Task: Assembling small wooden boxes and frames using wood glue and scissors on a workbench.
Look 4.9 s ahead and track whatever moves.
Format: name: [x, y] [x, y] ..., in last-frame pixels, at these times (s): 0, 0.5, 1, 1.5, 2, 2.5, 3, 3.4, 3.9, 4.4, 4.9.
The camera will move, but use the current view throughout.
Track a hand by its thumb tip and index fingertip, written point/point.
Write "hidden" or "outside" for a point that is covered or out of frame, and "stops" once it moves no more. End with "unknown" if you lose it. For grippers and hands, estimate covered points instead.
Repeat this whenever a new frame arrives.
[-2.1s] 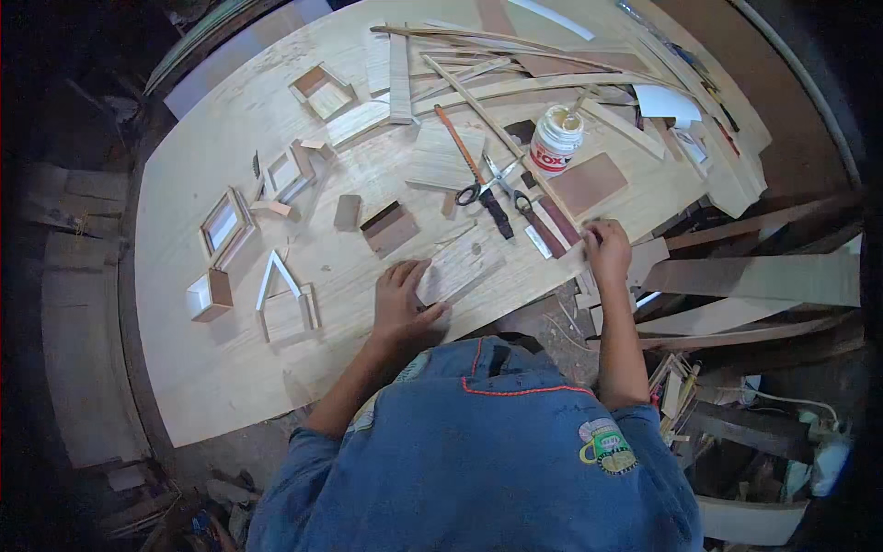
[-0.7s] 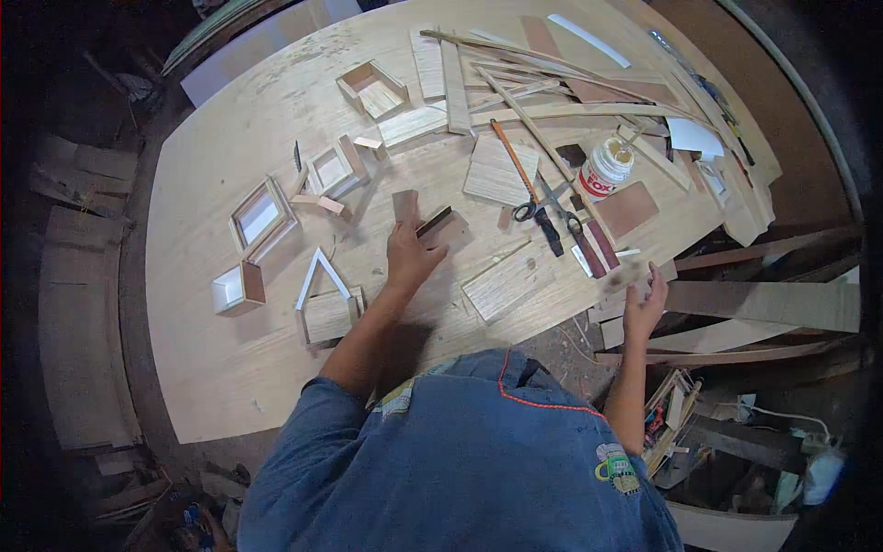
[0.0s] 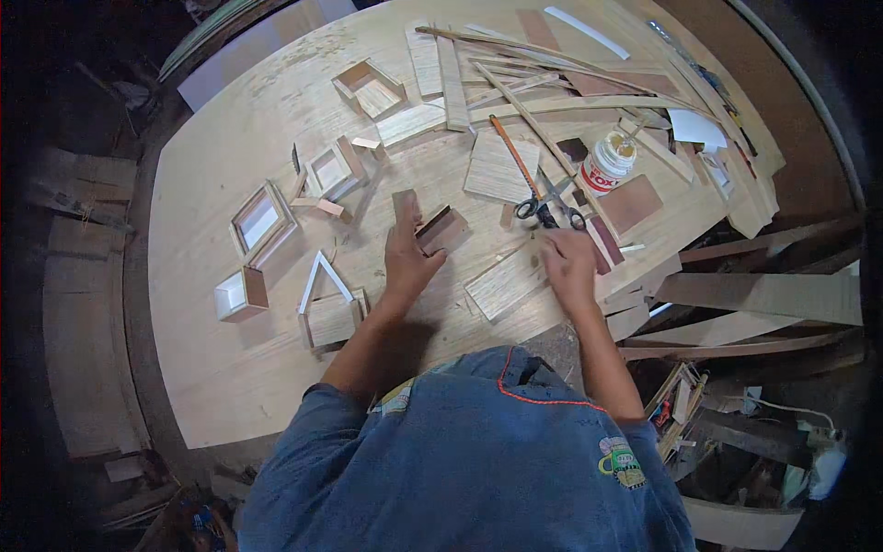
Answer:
L-shaped brown wooden box assembly: [443, 229] [445, 233] [446, 234] [441, 222] [435, 210] [431, 207] [435, 220] [443, 221] [450, 225] [430, 225] [348, 226]
left hand: [441, 254]/[410, 200] [432, 279]/[386, 231] [444, 260]/[402, 207] [441, 245]/[393, 199] [428, 226]/[386, 197] [410, 222]/[402, 203] [414, 247]/[401, 197] [430, 250]/[389, 182] [442, 255]/[395, 182] [427, 250]/[385, 192] [355, 247]/[304, 212]
right hand: [547, 251]/[547, 235] [479, 224]/[471, 212] [486, 226]/[475, 203] [493, 231]/[486, 207] [491, 231]/[486, 208] [489, 233]/[482, 207] [501, 225]/[492, 196] [509, 228]/[485, 202] [508, 232]/[483, 203] [506, 266]/[497, 249] [492, 277]/[494, 246]

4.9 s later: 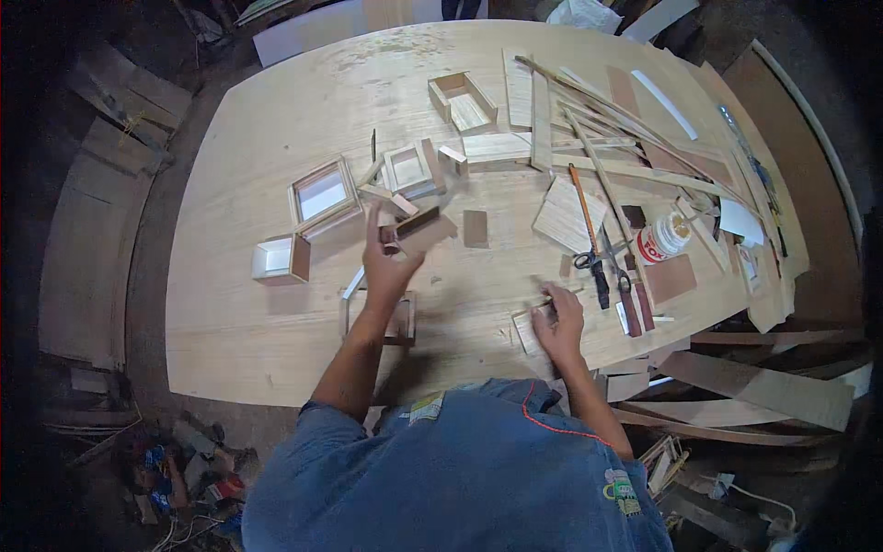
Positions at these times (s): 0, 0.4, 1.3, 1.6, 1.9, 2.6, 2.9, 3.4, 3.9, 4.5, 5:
L-shaped brown wooden box assembly: [424, 229] [394, 167] [411, 122] stops
small flat brown wooden panel: [475, 229] [475, 229] [475, 229] [475, 229] [475, 229] [500, 251] [514, 278] stops
small wooden block: [566, 265] [566, 265] [566, 265] [566, 265] [566, 265] [558, 266] [543, 275] [524, 263] stops
left hand: [420, 250]/[378, 200] [398, 182]/[352, 152] [415, 134]/[376, 103] [416, 136]/[385, 104] [434, 113]/[419, 86] [493, 269]/[497, 239] [512, 301]/[512, 256] [507, 298]/[511, 251] [509, 300]/[512, 247] stops
right hand: [536, 313]/[546, 286] [539, 313]/[547, 287] [532, 321]/[547, 296] [535, 319]/[547, 293] [538, 310]/[546, 296] [555, 270]/[565, 272] [545, 284]/[549, 279] [530, 264]/[530, 266] [528, 262]/[532, 262] [533, 273]/[530, 259] [527, 276]/[528, 262]

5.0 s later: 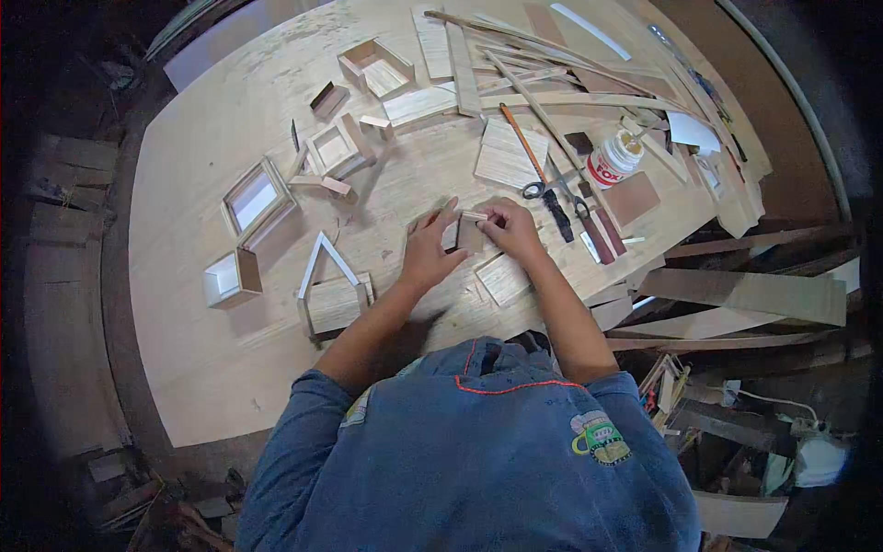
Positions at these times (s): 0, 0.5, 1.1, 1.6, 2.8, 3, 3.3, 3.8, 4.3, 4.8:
right hand: [481, 227]/[479, 212] [481, 228]/[478, 215] [478, 229]/[477, 217] [483, 231]/[474, 217] [476, 231]/[474, 220] [476, 233]/[472, 218] [508, 220]/[507, 209] [617, 214]/[619, 210] [608, 207]/[611, 204] [606, 205]/[609, 202]

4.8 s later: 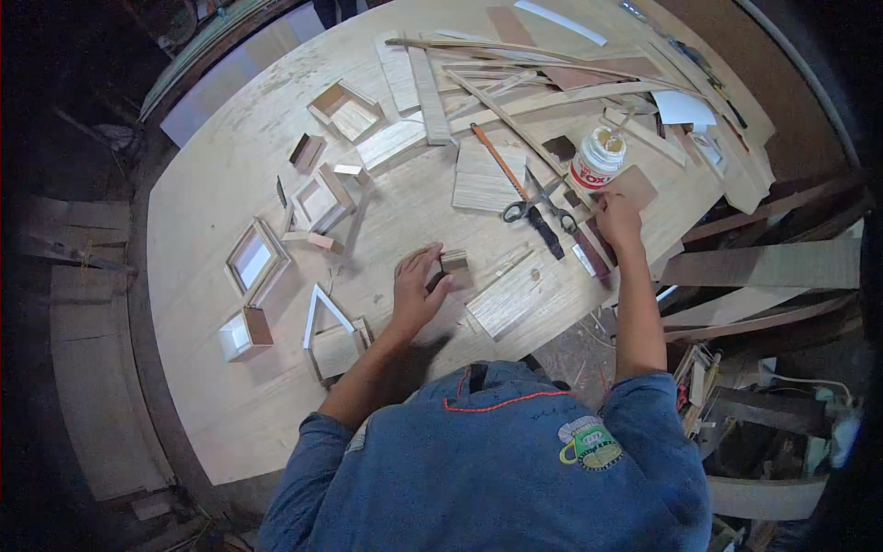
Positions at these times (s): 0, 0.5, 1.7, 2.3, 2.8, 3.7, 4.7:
long thin wooden strip: [526, 139] [546, 137] [484, 174] [482, 172] stops
right hand: [599, 208]/[602, 204] [586, 213]/[583, 198] [494, 263]/[495, 255] [465, 244]/[466, 233] [488, 272]/[475, 262] [480, 270]/[472, 256] [481, 272]/[480, 268]

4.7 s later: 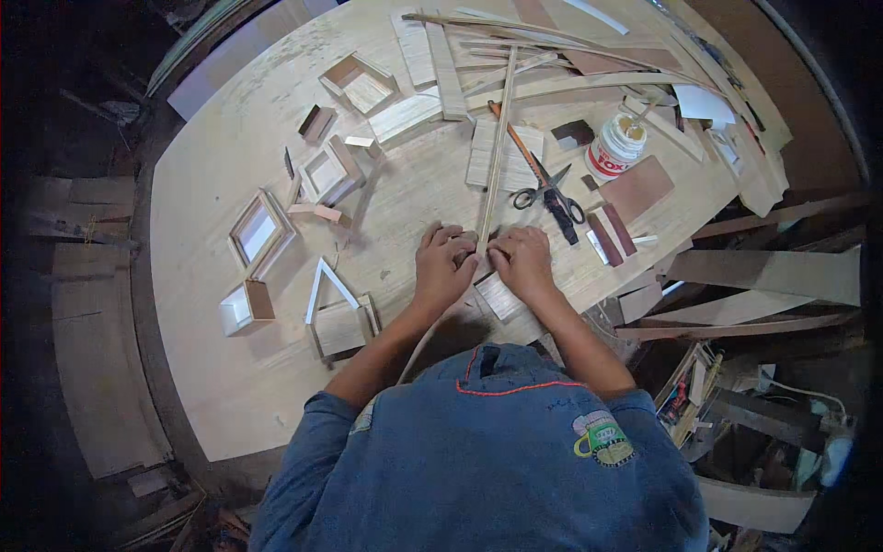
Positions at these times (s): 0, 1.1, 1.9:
small flat brown wooden panel: [469, 248] hidden [426, 234]
long thin wooden strip: [498, 145] [490, 140] [520, 151]
left hand: [474, 260]/[470, 248] [457, 251]/[452, 240] [433, 250]/[427, 242]
right hand: [493, 252]/[492, 248] [472, 263]/[465, 249] [460, 222]/[453, 217]

